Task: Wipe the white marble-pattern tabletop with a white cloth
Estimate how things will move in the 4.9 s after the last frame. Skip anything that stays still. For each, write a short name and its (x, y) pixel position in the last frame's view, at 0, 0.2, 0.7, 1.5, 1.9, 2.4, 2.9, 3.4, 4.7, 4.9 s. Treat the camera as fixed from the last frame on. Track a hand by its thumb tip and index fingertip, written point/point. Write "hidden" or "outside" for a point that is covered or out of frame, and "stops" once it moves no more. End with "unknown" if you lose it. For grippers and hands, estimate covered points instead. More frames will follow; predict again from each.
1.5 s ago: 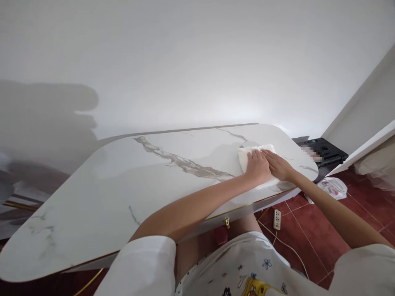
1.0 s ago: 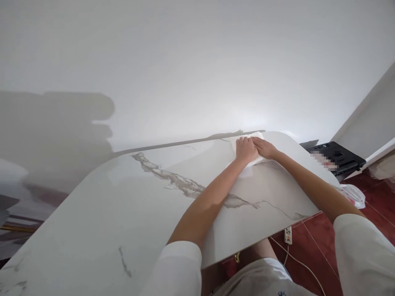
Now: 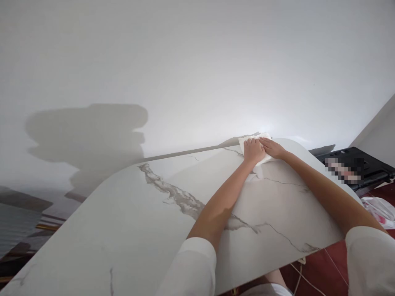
white folded cloth: (256, 149) (258, 154) (270, 172) (295, 205) (308, 198) (283, 170) (267, 152) (261, 144) (291, 176) (297, 186)
left hand: (261, 146)/(258, 143) (265, 150)/(261, 146) (279, 170)/(271, 162) (308, 205)/(294, 186) (322, 201)/(306, 180) (293, 169)/(285, 159) (274, 149)/(271, 145) (267, 141)/(264, 139) (303, 177)/(294, 165) (311, 187)/(299, 172)
right hand: (261, 145)/(255, 140) (264, 149)/(258, 143) (276, 167)/(268, 158) (302, 200)/(288, 184) (316, 195)/(300, 181) (290, 166)/(279, 158) (274, 148)/(266, 142) (266, 140)/(259, 137) (298, 174)/(288, 163) (307, 184)/(294, 170)

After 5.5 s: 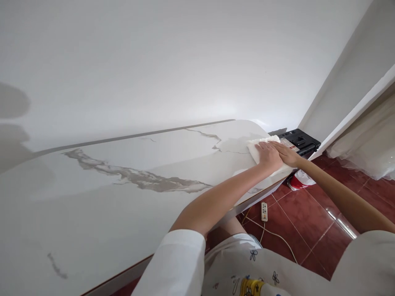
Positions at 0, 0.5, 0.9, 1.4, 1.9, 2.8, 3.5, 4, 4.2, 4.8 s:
white folded cloth: (268, 156) (248, 137) (235, 129) (238, 125) (255, 135) (271, 162) (165, 217) outside outside (26, 185)
left hand: (276, 154)/(268, 143) (254, 134)/(249, 129) (240, 125)/(237, 121) (243, 122)/(239, 119) (261, 131)/(256, 126) (277, 161)/(272, 150) (158, 225)/(169, 196) outside outside outside/(14, 171)
right hand: (273, 152)/(264, 145) (252, 133)/(246, 129) (239, 125)/(234, 121) (243, 122)/(237, 119) (261, 131)/(255, 127) (276, 159)/(270, 150) (163, 218)/(164, 190) outside outside (0, 188)/(29, 165)

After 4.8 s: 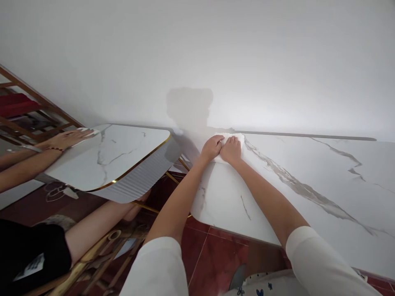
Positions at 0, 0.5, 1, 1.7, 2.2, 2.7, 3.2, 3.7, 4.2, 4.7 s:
white folded cloth: (227, 147) (232, 138) (242, 137) (235, 151) (225, 171) (220, 186) (238, 174) (245, 149) (246, 139) (251, 138)
left hand: (220, 143)/(225, 139) (226, 133)/(230, 129) (237, 134)/(242, 130) (230, 149)/(237, 143) (219, 167)/(226, 159) (214, 185)/(222, 172) (232, 173)/(238, 163) (240, 147)/(244, 142) (242, 136)/(246, 132) (247, 136)/(251, 132)
right hand: (224, 146)/(230, 137) (232, 135)/(236, 130) (242, 135)/(245, 129) (235, 150)/(240, 142) (223, 170)/(229, 158) (217, 187)/(224, 171) (237, 174)/(240, 162) (245, 148)/(246, 140) (247, 137)/(247, 131) (253, 137)/(253, 131)

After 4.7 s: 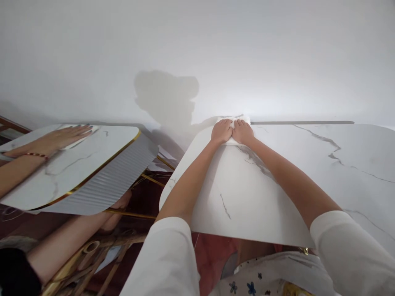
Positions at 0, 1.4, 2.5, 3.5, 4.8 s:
white folded cloth: (233, 129) (221, 189) (239, 157) (238, 128) (249, 138)
left hand: (228, 127)/(232, 123) (216, 185)/(224, 170) (235, 156)/(240, 147) (235, 127)/(238, 121) (245, 136)/(250, 132)
right hand: (234, 128)/(235, 122) (221, 188)/(227, 169) (240, 157)/(241, 145) (239, 126)/(239, 122) (250, 137)/(250, 128)

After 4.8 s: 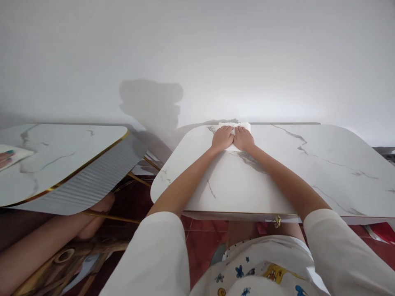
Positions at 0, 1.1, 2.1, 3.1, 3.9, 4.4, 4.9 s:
white folded cloth: (235, 136) (234, 181) (240, 135) (243, 127) (247, 138) (245, 157) (242, 181)
left hand: (230, 134)/(235, 131) (229, 181)/(236, 168) (237, 132)/(241, 128) (242, 124)/(244, 123) (243, 136)/(247, 134) (242, 154)/(247, 149) (237, 180)/(242, 167)
right hand: (235, 135)/(236, 128) (234, 183)/(235, 166) (241, 133)/(241, 127) (245, 124)/(245, 120) (248, 137)/(248, 130) (247, 156)/(247, 145) (243, 182)/(243, 166)

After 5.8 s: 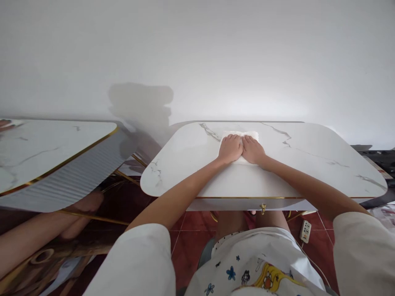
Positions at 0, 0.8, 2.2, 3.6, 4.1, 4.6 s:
white folded cloth: (241, 146) (241, 128) (249, 133) (258, 159) (256, 136) (252, 127)
left hand: (239, 143)/(242, 141) (239, 125)/(243, 123) (248, 131)/(250, 129) (259, 158)/(260, 154) (255, 135)/(258, 134) (252, 125)/(255, 124)
right hand: (242, 145)/(242, 137) (243, 126)/(243, 121) (251, 132)/(251, 126) (262, 159)/(260, 148) (258, 136)/(257, 130) (256, 126)/(254, 123)

